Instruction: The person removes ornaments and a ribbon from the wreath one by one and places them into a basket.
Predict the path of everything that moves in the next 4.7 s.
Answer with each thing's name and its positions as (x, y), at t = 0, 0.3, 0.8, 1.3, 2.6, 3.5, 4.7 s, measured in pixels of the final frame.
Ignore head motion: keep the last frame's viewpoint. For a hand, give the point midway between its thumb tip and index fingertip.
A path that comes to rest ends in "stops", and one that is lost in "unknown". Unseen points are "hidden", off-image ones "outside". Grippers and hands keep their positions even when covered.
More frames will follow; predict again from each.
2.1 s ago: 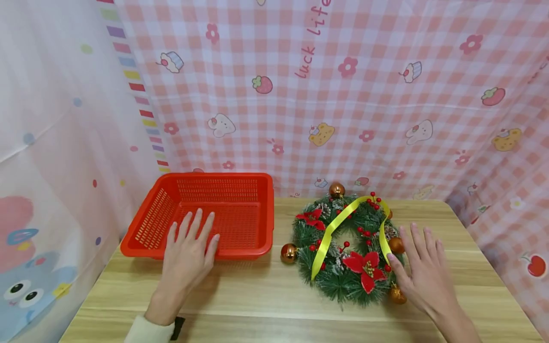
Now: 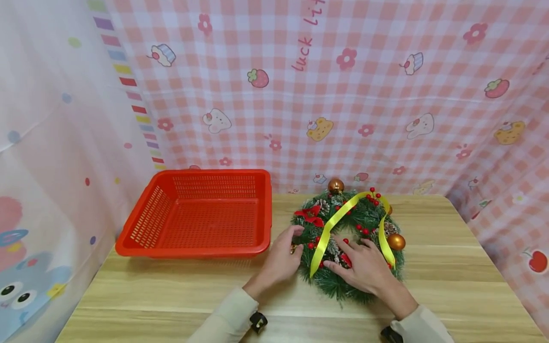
shiny copper ball ornament: (290, 250) (289, 247) (291, 248) (292, 249) (299, 260) (270, 243) (225, 222)
left hand: (301, 232) (299, 234) (299, 235) (301, 236) (308, 244) (282, 227) (234, 207)

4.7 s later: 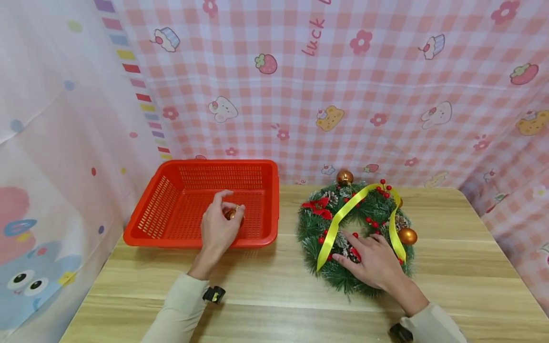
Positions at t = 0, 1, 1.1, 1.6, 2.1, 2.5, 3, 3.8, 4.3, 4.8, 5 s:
green Christmas wreath: (355, 237) (355, 239) (355, 239) (355, 238) (350, 239) (352, 240) (351, 241) (349, 239) (344, 240) stops
shiny copper ball ornament: (232, 215) hidden hidden (254, 215) stops
shiny copper ball ornament: (345, 178) (345, 178) (345, 178) (345, 178) (331, 181) (332, 182) (332, 182) (326, 182) (314, 189) (309, 192) (309, 192)
left hand: (240, 199) (264, 201) (271, 203) (279, 207) stops
right hand: (333, 239) (333, 239) (333, 240) (333, 241) (335, 248) (331, 235) (310, 228) (311, 235) (314, 245) (320, 248) (315, 240)

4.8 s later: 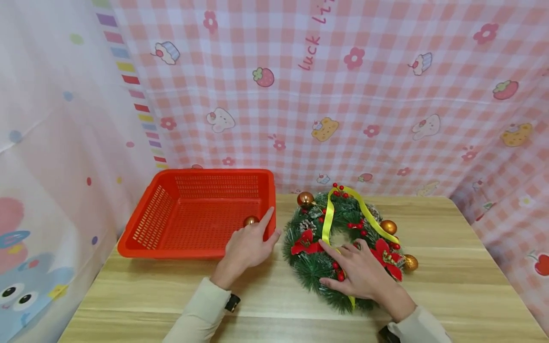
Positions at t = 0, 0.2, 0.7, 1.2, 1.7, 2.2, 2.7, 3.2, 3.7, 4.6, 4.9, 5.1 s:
shiny copper ball ornament: (305, 200) (305, 200) (305, 200) (305, 201) (298, 207) (292, 219) (293, 220) (293, 220) (293, 230) (296, 235) (298, 234) (301, 234)
left hand: (276, 215) (276, 215) (276, 215) (276, 215) (276, 216) (275, 216) (276, 215) (276, 216) (276, 216) (299, 218) (311, 219) (313, 220)
right hand: (316, 256) (311, 248) (302, 230) (301, 234) (303, 242) (312, 252) (315, 238) (313, 239) (317, 248) (321, 251) stops

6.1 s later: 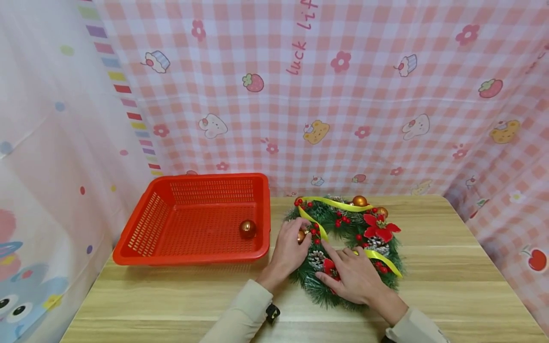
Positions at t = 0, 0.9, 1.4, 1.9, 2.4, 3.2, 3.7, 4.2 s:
shiny copper ball ornament: (299, 235) (304, 230) (304, 223) (306, 219) (303, 220) hidden hidden (308, 215)
left hand: (308, 227) (313, 222) (313, 217) (314, 213) (309, 218) (308, 215) (317, 211) (317, 208)

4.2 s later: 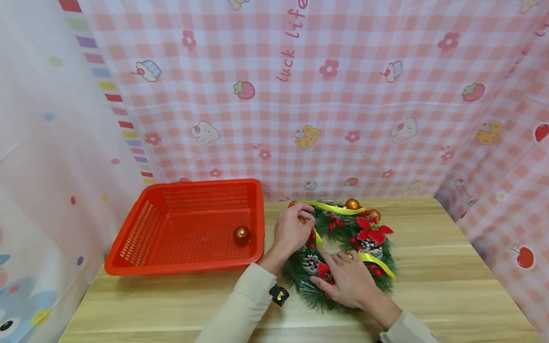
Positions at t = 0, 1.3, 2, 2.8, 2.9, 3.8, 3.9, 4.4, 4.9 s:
shiny copper ball ornament: (302, 219) (220, 229) (215, 233) (223, 233) stops
left hand: (311, 212) (250, 214) (242, 218) (244, 222) (246, 223) (265, 230) stops
right hand: (311, 258) (310, 257) (311, 257) (310, 257) (310, 257) (310, 258) (310, 259) (321, 263) (307, 247)

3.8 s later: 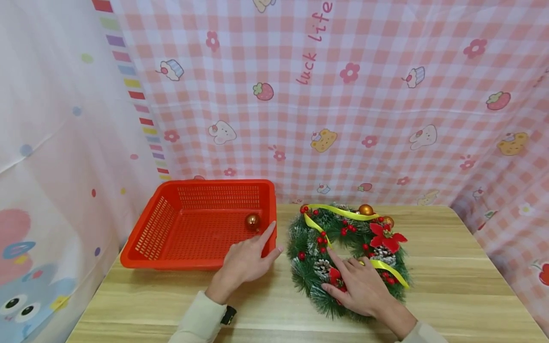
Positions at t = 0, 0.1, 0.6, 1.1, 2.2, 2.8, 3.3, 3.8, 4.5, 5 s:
right hand: (322, 262) (321, 263) (333, 267) (319, 250) (302, 249) (305, 258) (314, 264) (307, 248) (301, 246) (308, 255)

